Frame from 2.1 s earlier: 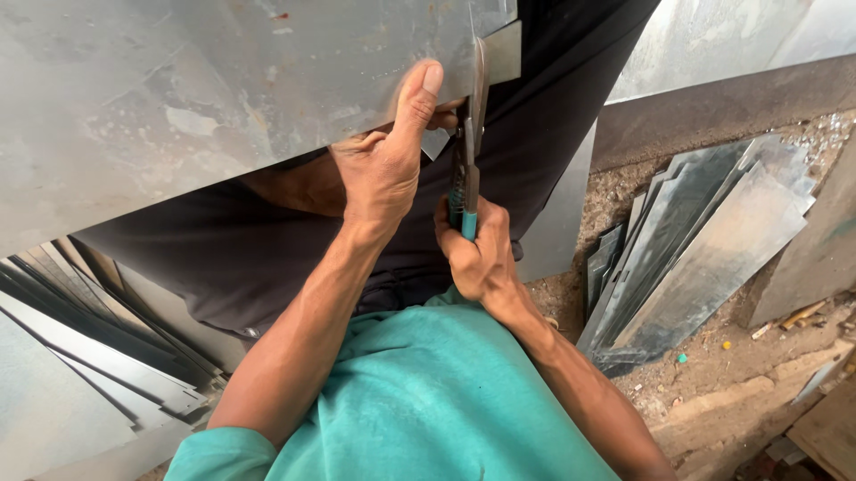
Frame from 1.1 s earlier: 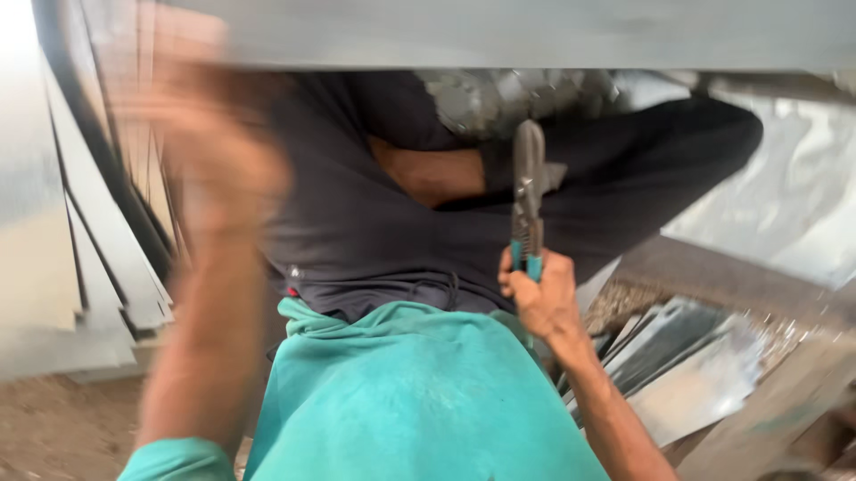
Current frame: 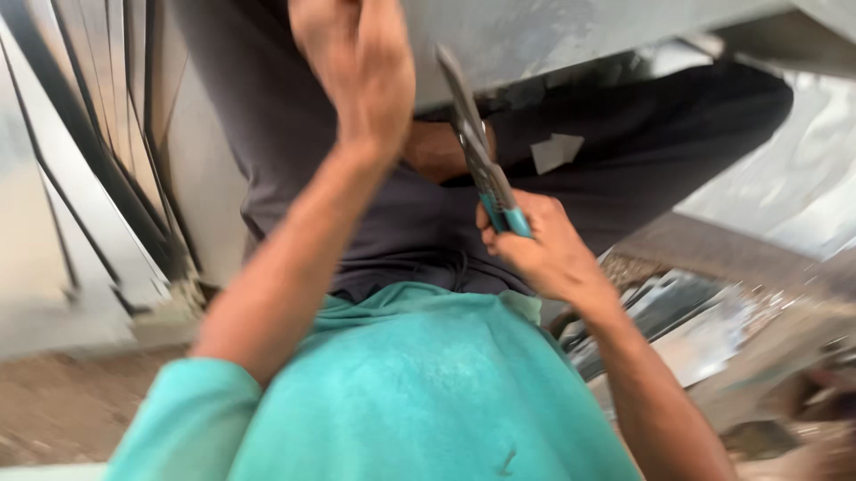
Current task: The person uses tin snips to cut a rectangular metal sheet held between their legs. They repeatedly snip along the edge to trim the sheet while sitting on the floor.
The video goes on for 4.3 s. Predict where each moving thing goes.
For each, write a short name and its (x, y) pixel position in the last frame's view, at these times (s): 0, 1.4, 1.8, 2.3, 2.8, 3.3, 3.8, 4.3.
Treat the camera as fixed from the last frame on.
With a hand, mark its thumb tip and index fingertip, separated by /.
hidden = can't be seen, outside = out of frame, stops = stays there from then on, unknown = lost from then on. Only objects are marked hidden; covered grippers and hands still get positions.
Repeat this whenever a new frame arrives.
tin snips with teal handles: (481, 154) (582, 259) (524, 204) (494, 178) (546, 224) (604, 219) (589, 213) (593, 199)
mottled gray metal sheet with slot: (562, 33) (465, 29) (650, 57) (641, 57) (585, 75) (510, 63) (496, 22) outside
left hand: outside/(379, 14) outside (445, 118)/(443, 104) (453, 116)/(449, 112) (513, 56)/(502, 110) (649, 156)/(643, 142) (642, 122)/(633, 110) (569, 73)/(577, 33)
right hand: (501, 247)/(489, 234) (549, 302)/(539, 300) (518, 296)/(495, 248) (486, 269)/(470, 240) (540, 296)/(517, 260) (553, 283)/(552, 236) (587, 273)/(594, 267) (561, 249)/(557, 241)

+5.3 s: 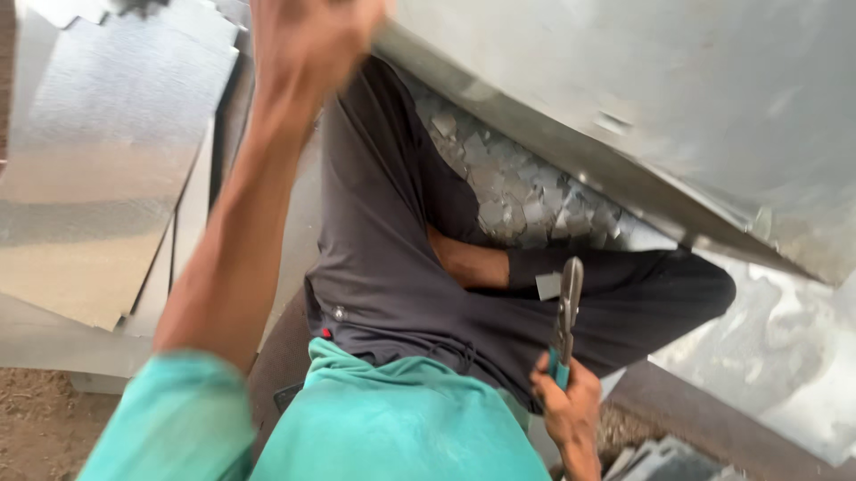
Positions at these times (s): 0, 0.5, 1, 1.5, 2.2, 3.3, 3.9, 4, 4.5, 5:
tin snips with teal handles: (564, 325) (493, 267) (495, 268) (578, 358) (582, 356) (539, 338) (527, 307) (527, 305) (589, 382) (592, 347)
gray metal sheet with slot: hidden (600, 162) (583, 173) (536, 199) (530, 217) (650, 238) (635, 235) (636, 234) (573, 230) (537, 202)
right hand: (540, 372)/(536, 366) (487, 350)/(467, 306) (493, 338)/(484, 334) (545, 409)/(535, 371) (543, 406)/(533, 385) (527, 413)/(515, 383) (512, 377)/(500, 354) (510, 371)/(502, 364) (548, 432)/(538, 392) (541, 396)/(545, 355)

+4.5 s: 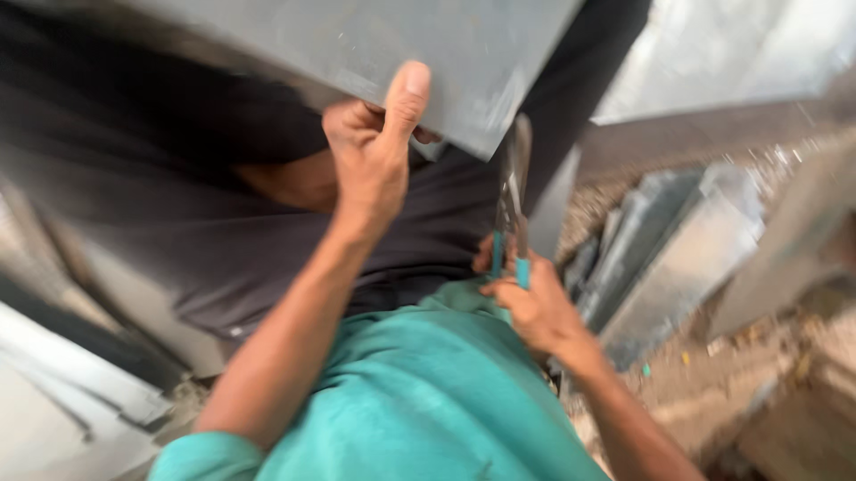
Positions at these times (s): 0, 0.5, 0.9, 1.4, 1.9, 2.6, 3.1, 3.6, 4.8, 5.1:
tin snips with teal handles: (514, 207) (500, 167) (501, 159) (512, 169) (443, 169) (338, 178) (347, 172) (489, 193) (462, 187) (438, 183)
gray metal sheet with slot: (388, 47) (294, 53) (289, 57) (286, 68) outside (329, 16) (356, 24) (265, 106) (213, 105) (364, 36)
left hand: (406, 84)/(395, 131) (504, 81)/(499, 71) (502, 75)/(494, 68) (435, 119)/(433, 96) (111, 97)/(158, 94) (204, 156)/(209, 137) (113, 55)/(174, 109) (470, 122)/(466, 107) (179, 121)/(161, 103) (144, 135)/(138, 123)
right hand: (493, 286)/(471, 246) (470, 257)/(459, 206) (481, 230)/(476, 228) (510, 238)/(508, 227) (453, 247)/(445, 241) (378, 276)/(347, 232) (403, 252)/(396, 243) (474, 285)/(453, 236) (482, 252)/(481, 241) (459, 268)/(450, 253)

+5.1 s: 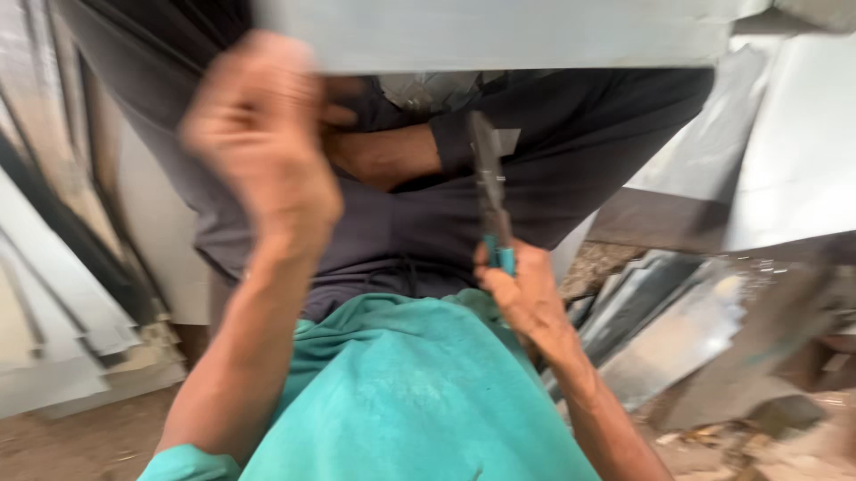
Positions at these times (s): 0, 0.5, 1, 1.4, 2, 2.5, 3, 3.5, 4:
tin snips with teal handles: (491, 194) (441, 157) (447, 152) (562, 227) (547, 191) (547, 217) (547, 171) (539, 156) (536, 157)
gray metal sheet with slot: (508, 32) (542, 19) (555, 34) (437, 48) (419, 29) outside outside hidden hidden
left hand: (288, 54)/(284, 42) (375, 93)/(378, 85) outside/(354, 48) (576, 113)/(561, 112) (583, 120)/(577, 109) (607, 140)/(588, 127) outside unknown
right hand: (490, 277)/(480, 262) (442, 262)/(423, 213) (464, 250)/(456, 237) (513, 291)/(504, 241) (501, 254)/(492, 238) (524, 256)/(521, 250) (532, 222)/(525, 214) (525, 218)/(518, 211) (542, 248)/(535, 240)

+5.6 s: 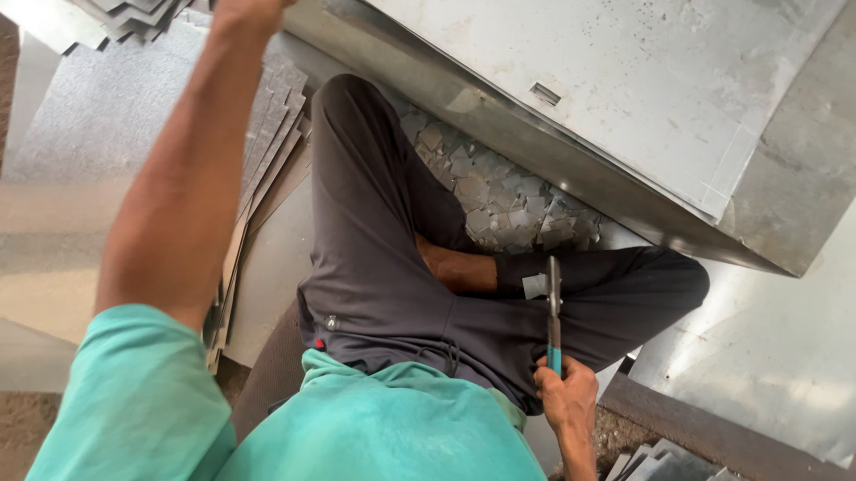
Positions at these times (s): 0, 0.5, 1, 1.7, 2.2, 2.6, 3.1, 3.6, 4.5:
tin snips with teal handles: (554, 318) (556, 316) (504, 302) (503, 304) (491, 273) (495, 272) (570, 354) (555, 329) (538, 346)
pale gray metal sheet with slot: (642, 73) (631, 149) (625, 166) (617, 189) (602, 202) (604, 203) (438, 209) (414, 206) (424, 185)
right hand: (543, 371)/(540, 366) (523, 361)/(516, 349) (498, 358)/(489, 347) (500, 382)/(481, 341) (488, 342)/(471, 302) (494, 330)/(485, 326) (533, 401)/(529, 357) (523, 386)/(522, 351) (522, 395)/(520, 391)

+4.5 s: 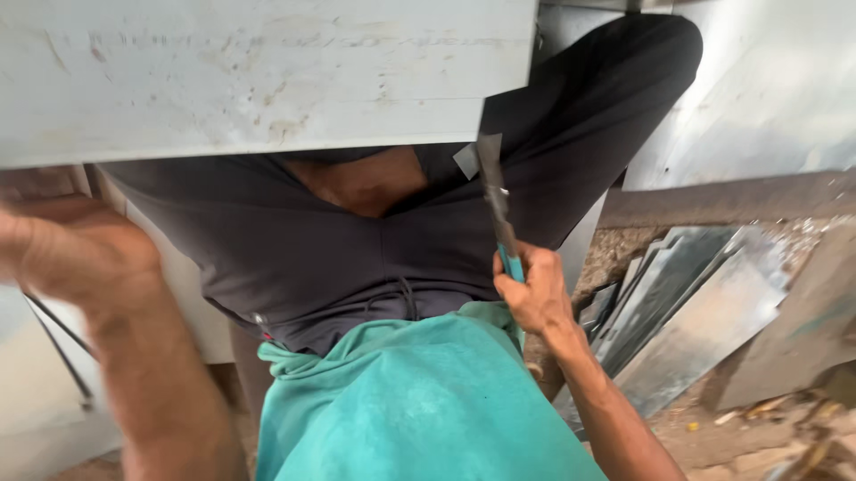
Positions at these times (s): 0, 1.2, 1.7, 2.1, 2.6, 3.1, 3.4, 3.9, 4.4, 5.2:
tin snips with teal handles: (499, 211) (421, 177) (512, 184) (518, 183) (532, 205) (497, 204) (433, 198) (378, 183) (396, 185) (500, 185)
pale gray metal sheet with slot: (261, 73) (473, 38) (327, 82) (324, 84) (299, 80) (377, 33) outside (396, 17) (409, 19) (279, 84)
left hand: (5, 99)/(58, 52) (283, 66)/(298, 121) (500, 110)/(493, 96) (495, 118)/(493, 106) (511, 103)/(492, 87) unknown
right hand: (497, 274)/(496, 267) (453, 257)/(443, 243) (490, 276)/(476, 224) (493, 273)/(479, 234) (534, 266)/(531, 256) (498, 272)/(496, 268) (454, 292)/(431, 260) (404, 284)/(377, 238) (434, 264)/(426, 246) (477, 271)/(466, 241)

